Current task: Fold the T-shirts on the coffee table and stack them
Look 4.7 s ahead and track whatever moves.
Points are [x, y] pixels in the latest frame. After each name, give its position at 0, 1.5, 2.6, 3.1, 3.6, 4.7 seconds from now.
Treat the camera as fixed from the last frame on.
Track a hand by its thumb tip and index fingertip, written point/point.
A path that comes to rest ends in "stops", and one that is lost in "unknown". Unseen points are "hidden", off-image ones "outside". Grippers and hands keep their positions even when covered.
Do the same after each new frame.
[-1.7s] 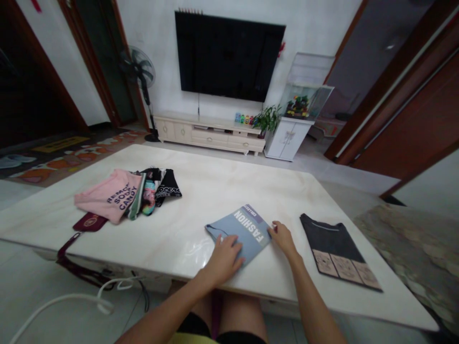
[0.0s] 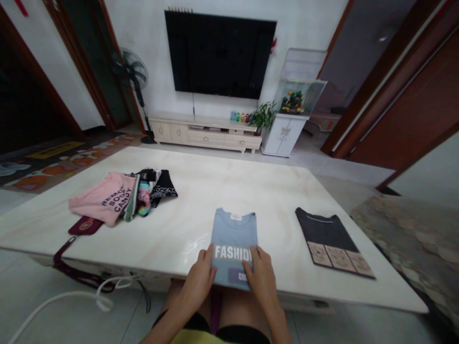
light blue FASHION T-shirt: [234, 247] [339, 238] [331, 240] stops
pink REMON SODA CANDY T-shirt: [106, 198] [106, 198] [103, 196] [104, 194] [142, 166] [230, 251]
left hand: [213, 265]/[214, 245] [329, 266]/[318, 243] [128, 198]/[127, 195] [130, 191]/[117, 195] [147, 146]/[149, 151] [228, 254]/[236, 259]
right hand: [247, 259]/[250, 247] [362, 250]/[363, 251] [300, 250]/[302, 244] [299, 263]/[300, 260] [275, 244]/[275, 238] [251, 267]/[259, 238]

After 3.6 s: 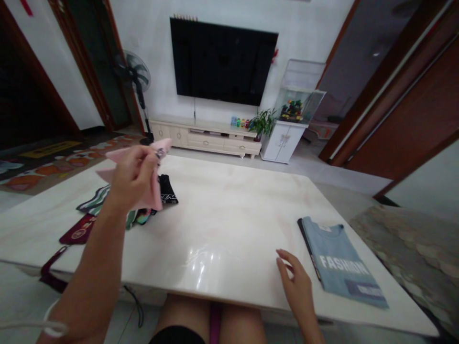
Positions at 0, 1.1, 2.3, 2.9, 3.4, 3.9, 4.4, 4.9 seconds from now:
pink REMON SODA CANDY T-shirt: [143, 175] [234, 269] [257, 251] [260, 263] [275, 277] [283, 158] [239, 250] [240, 247]
left hand: [150, 155]/[152, 160] [232, 272]/[240, 278] [233, 320]/[243, 289] [197, 299]/[214, 278] [182, 222]/[190, 218] [179, 135]/[186, 130] [183, 284]/[192, 272] [209, 197]/[211, 193]
right hand: [280, 260]/[278, 252] [256, 287]/[264, 254] [256, 290]/[251, 275] [306, 318]/[294, 309] [350, 241]/[344, 236] [397, 175]/[394, 161] [306, 289]/[296, 280] [288, 228]/[282, 229]

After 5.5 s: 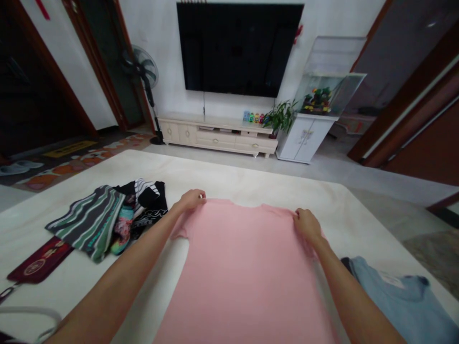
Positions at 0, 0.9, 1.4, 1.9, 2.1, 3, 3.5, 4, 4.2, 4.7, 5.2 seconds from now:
pink REMON SODA CANDY T-shirt: [245, 272] [248, 273] [253, 280] [263, 289] [277, 294] [272, 288] [272, 286] [268, 286] [268, 287] [255, 281] [247, 281]
left hand: [205, 200]/[205, 200] [200, 206]/[196, 197] [191, 203]/[188, 198] [204, 191]/[203, 190] [249, 199]/[245, 196] [253, 221]/[253, 212] [257, 236]/[254, 218] [241, 215]/[243, 206] [238, 213]/[239, 204] [241, 216]/[243, 209] [242, 222]/[241, 209]
right hand: [297, 214]/[295, 214] [288, 255]/[295, 241] outside/[169, 312] [192, 326]/[183, 307] [232, 330]/[223, 320] outside [319, 241]/[325, 236] unknown

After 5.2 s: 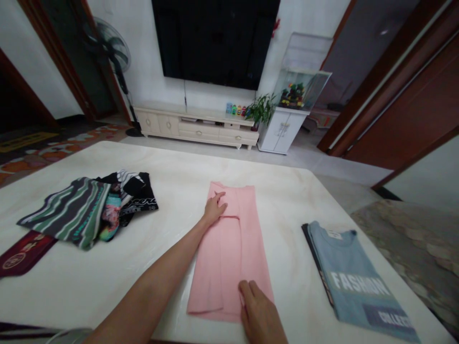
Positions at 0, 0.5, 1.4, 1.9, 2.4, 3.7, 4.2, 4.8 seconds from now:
pink REMON SODA CANDY T-shirt: [231, 248] [233, 249] [229, 250] [230, 265] outside [255, 233] [225, 306] [226, 293]
left hand: [226, 203]/[225, 193] [248, 207]/[247, 195] [235, 215]/[229, 200] outside/[208, 309] outside [216, 194]/[215, 194] [192, 257]/[201, 245] [197, 313]/[214, 308]
right hand: [252, 305]/[239, 292] [247, 264]/[246, 246] [243, 288]/[242, 262] [257, 342]/[250, 304] unknown

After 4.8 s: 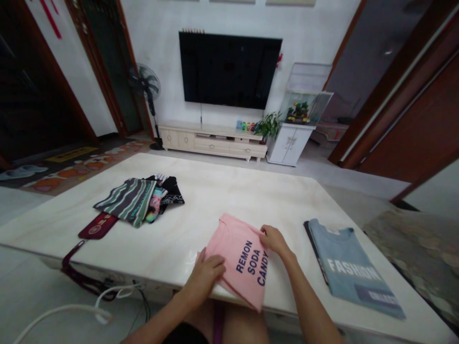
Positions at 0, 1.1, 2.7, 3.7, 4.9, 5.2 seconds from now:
pink REMON SODA CANDY T-shirt: [239, 258] [312, 296] [338, 258] [361, 292] stops
black T-shirt with colorful round print: [155, 203] [155, 203] [155, 203] [249, 239] [297, 236] [281, 245]
green and gray striped T-shirt: [129, 200] [129, 200] [124, 197] [151, 227] stops
left hand: [217, 272]/[230, 272] [274, 311]/[280, 293] [151, 205]/[146, 202] [215, 227]/[214, 226] [188, 195]/[182, 200] [199, 201]/[192, 191]
right hand: [258, 234]/[260, 233] [320, 284]/[319, 285] [326, 260]/[326, 255] [266, 251]/[263, 247] [369, 224]/[358, 215] unknown

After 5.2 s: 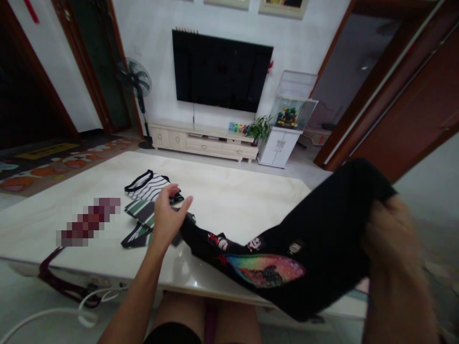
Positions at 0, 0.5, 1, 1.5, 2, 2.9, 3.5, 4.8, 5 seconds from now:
black T-shirt with colorful round print: [270, 240] [244, 254] [270, 237] [248, 196] [233, 251] [231, 249] [227, 252] [260, 231] [252, 231]
green and gray striped T-shirt: [142, 222] [142, 222] [142, 222] [142, 222] [142, 222] [142, 222] [144, 219] [134, 216] [134, 216]
left hand: [192, 200]/[185, 190] [246, 206]/[248, 209] [257, 213]/[259, 210] [213, 125]/[222, 114] [188, 278]/[203, 275] [231, 257]/[230, 239] [185, 231]/[182, 218] [176, 152]/[179, 146] [202, 148]/[199, 138]

